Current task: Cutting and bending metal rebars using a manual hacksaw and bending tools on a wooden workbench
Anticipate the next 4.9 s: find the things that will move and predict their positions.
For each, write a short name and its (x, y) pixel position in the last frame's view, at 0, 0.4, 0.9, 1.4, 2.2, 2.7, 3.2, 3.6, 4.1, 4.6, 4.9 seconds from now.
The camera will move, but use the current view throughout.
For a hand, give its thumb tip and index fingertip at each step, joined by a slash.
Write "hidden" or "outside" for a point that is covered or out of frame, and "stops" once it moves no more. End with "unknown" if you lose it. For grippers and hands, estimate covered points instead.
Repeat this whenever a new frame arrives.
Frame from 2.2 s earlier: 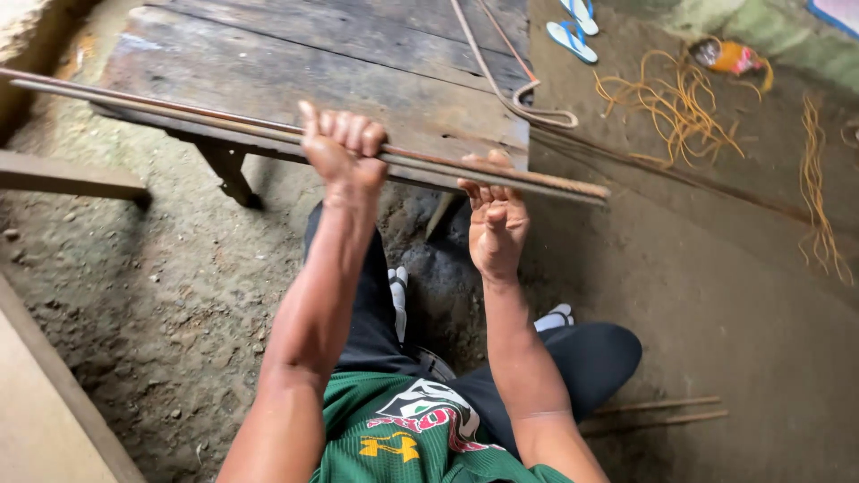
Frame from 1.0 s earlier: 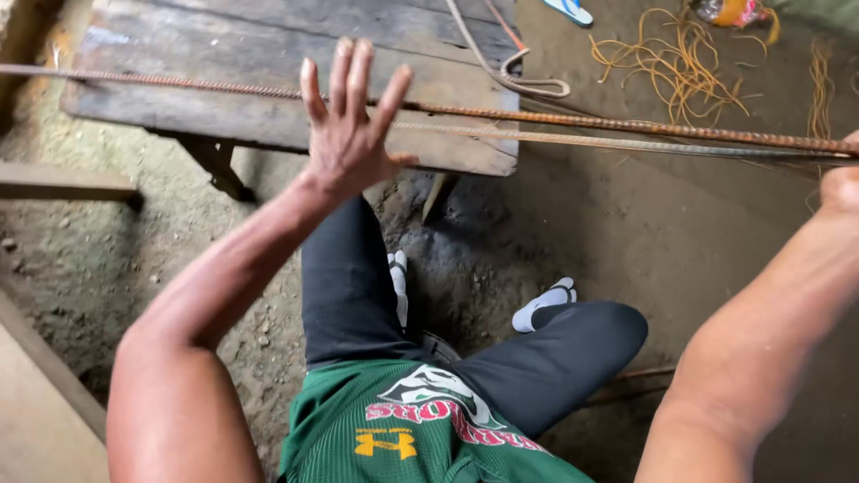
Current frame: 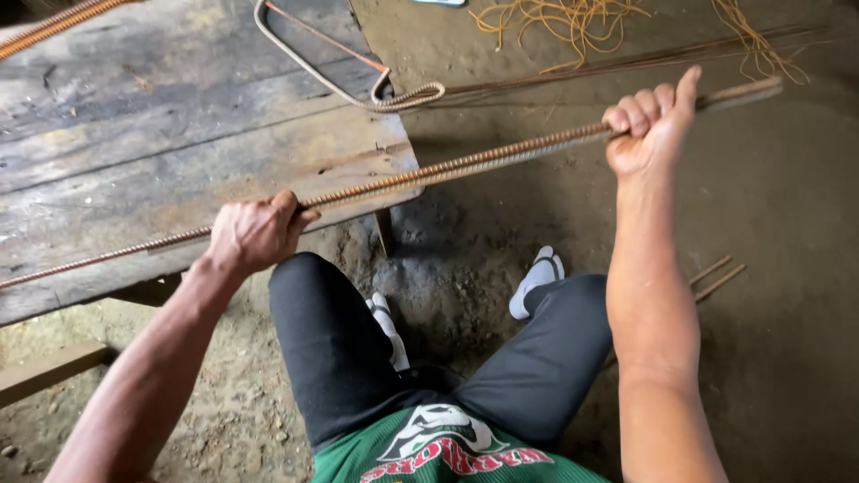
long rusty rebar: (322, 200) (342, 210) (345, 208) (353, 203) (266, 166) (298, 165) (362, 192) (335, 202) (361, 196) (375, 191) (374, 189)
short grey rebar: (510, 158) (475, 189) (494, 183) (450, 178) (422, 113) (491, 120) (553, 151) (537, 146) (575, 141) (577, 140) (603, 116)
left hand: (315, 214)/(282, 216) (318, 227)/(287, 228) (314, 227)/(282, 230) (338, 215)/(303, 224) (384, 138)/(347, 139) (454, 134)/(429, 138) (501, 167)/(500, 174) (507, 156)/(488, 167) (518, 156)/(496, 166) (520, 158)/(496, 163) (522, 147)/(501, 155)
right hand: (697, 68)/(667, 117) (658, 122)/(625, 154) (677, 144)/(622, 149) (632, 142)/(575, 120) unknown

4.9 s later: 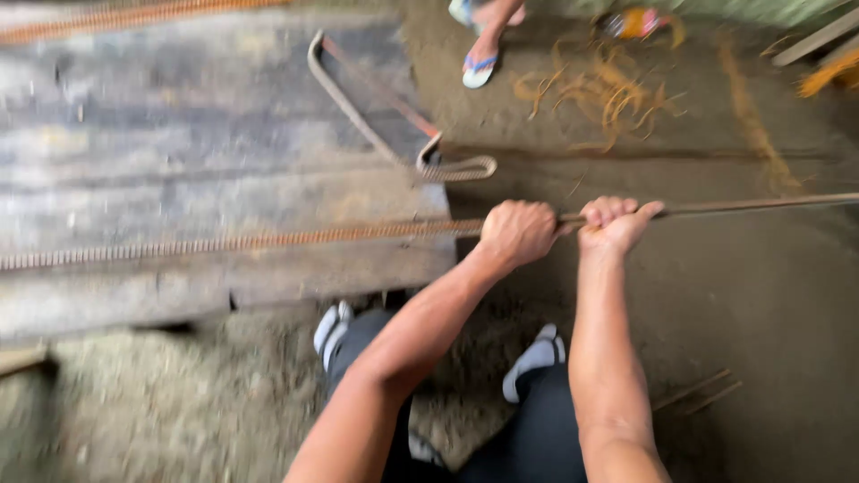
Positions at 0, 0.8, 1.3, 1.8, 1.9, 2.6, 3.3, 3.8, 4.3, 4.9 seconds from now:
long rusty rebar: (389, 231) (361, 234) (366, 240) (368, 236) (368, 232) (373, 226) (383, 230) (380, 235) stops
short grey rebar: (651, 215) (598, 222) (594, 226) (597, 226) (601, 221) (603, 220) (597, 226) (610, 227) (600, 229) (600, 229)
left hand: (562, 228)/(536, 228) (555, 225)/(552, 231) (555, 226)/(561, 233) (560, 225)/(560, 235) (569, 224)/(567, 233) (567, 223)/(564, 230) (552, 227)/(551, 238) (564, 225)/(565, 240) (559, 227)/(560, 240) (563, 234)/(567, 232)
right hand: (661, 202)/(627, 210) (661, 205)/(630, 215) (671, 204)/(640, 212) (670, 207)/(640, 214) (683, 204)/(652, 213) (675, 203)/(644, 211) (652, 214)/(625, 225) (660, 220)/(631, 220) (645, 218)/(613, 228) (648, 216)/(619, 230)

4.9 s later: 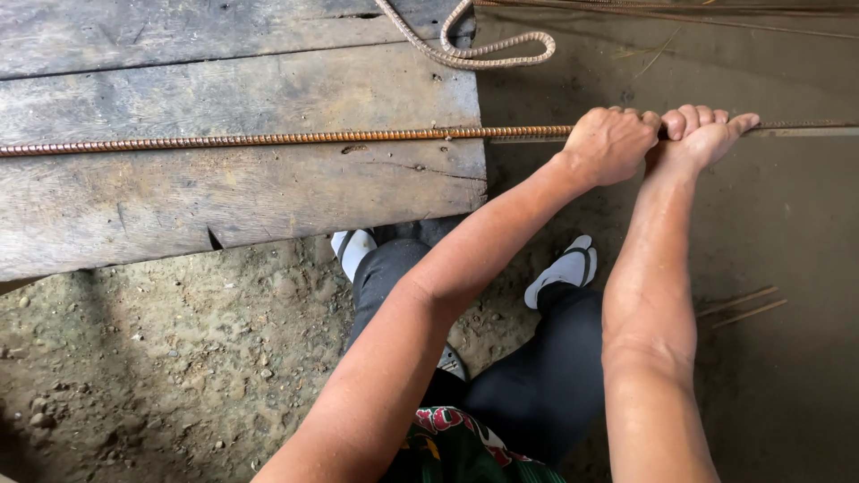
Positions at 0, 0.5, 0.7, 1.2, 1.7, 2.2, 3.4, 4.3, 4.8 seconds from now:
short grey rebar: (685, 134) (686, 133) (686, 134) (678, 134) (682, 132) (671, 133) (680, 120) (662, 123) (669, 125)
left hand: (633, 140)/(638, 136) (639, 141)/(607, 132) (641, 138)/(606, 135) (644, 136)/(607, 135) (637, 131)/(606, 137) (645, 134)/(610, 137) (472, 149)/(465, 115) (483, 135)/(461, 135) (482, 138)/(462, 136)
right hand: (760, 118)/(711, 135) (755, 116)/(706, 135) (757, 117)/(707, 135) (759, 118)/(711, 128) (741, 123)/(690, 129) (745, 121)/(689, 136) (736, 117)/(690, 116) (732, 116)/(703, 102) (731, 120)/(702, 90)

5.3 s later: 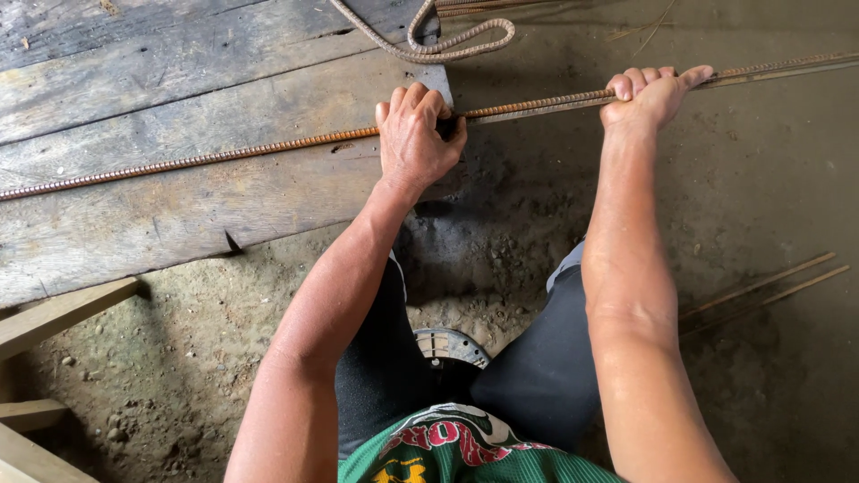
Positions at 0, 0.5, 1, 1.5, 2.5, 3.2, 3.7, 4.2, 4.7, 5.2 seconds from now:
short grey rebar: (664, 89) (623, 95) (614, 158) (540, 227) (501, 204) stops
hacksaw with rebar frame: (409, 30) (409, 30) (409, 30) (398, 24) (374, 11) (499, 10) (517, 179) (501, 193) (498, 208) (482, 117)
right hand: (715, 72)/(662, 96) (714, 73)/(663, 76) (655, 147)/(622, 144) (531, 216)/(497, 224) (471, 45)/(463, 30) (532, 83)/(533, 104) (528, 280)/(519, 306) (525, 300)/(505, 317) (515, 314)/(514, 335) (498, 225)/(493, 251)

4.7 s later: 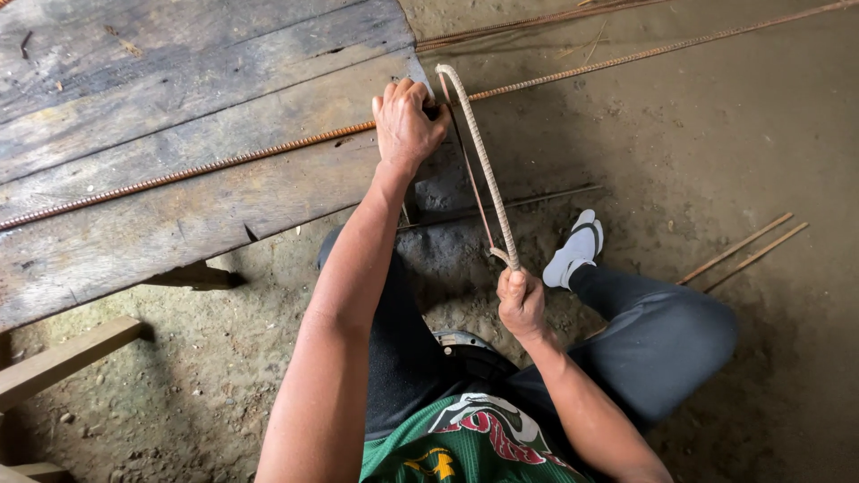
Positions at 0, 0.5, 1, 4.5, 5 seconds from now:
hacksaw with rebar frame: (482, 174) (460, 100) (457, 91) (494, 132) (477, 78)
left hand: (441, 111)/(423, 113) (433, 110)/(423, 113) (439, 115)/(425, 114) (350, 76)/(323, 62) (348, 81)/(326, 70)
right hand: (511, 273)/(513, 297) (484, 199)/(484, 225) (483, 190)/(474, 202) (527, 242)/(531, 252) (513, 173)/(499, 155)

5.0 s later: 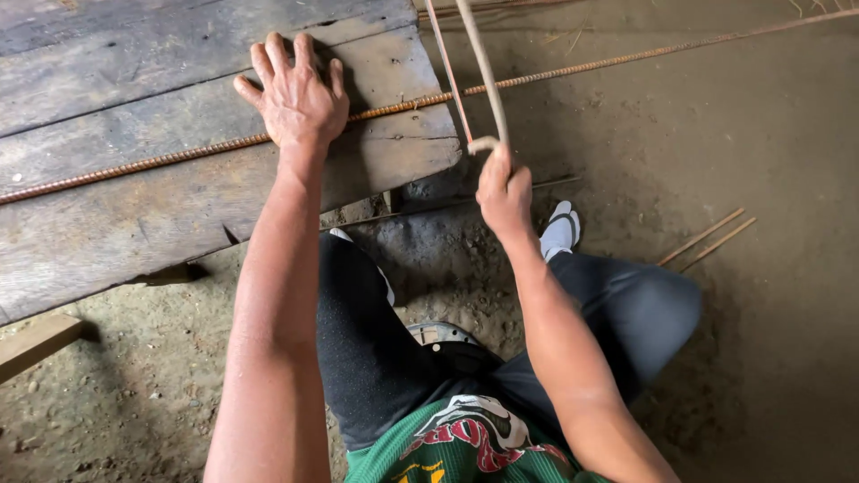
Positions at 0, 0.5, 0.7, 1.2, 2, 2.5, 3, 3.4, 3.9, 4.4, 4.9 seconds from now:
long rusty rebar: (352, 119) (349, 120) (356, 117) (354, 119) (356, 120) (354, 121) (355, 116) (356, 116) (355, 117) (355, 121) (329, 116)
hacksaw with rebar frame: (470, 67) (475, 80) (450, 49) (449, 52) (458, 81) (487, 176) (467, 84) (457, 48) (488, 177) (456, 78) (412, 40)
right hand: (505, 171)/(491, 152) (518, 189)/(504, 170) (493, 151)/(484, 158) (489, 140)/(471, 145) (495, 163)/(470, 166) (520, 272)/(497, 267) (507, 186)/(485, 189) (488, 157)/(473, 182) (523, 275)/(503, 264) (493, 178)/(473, 180) (474, 107)/(450, 129)

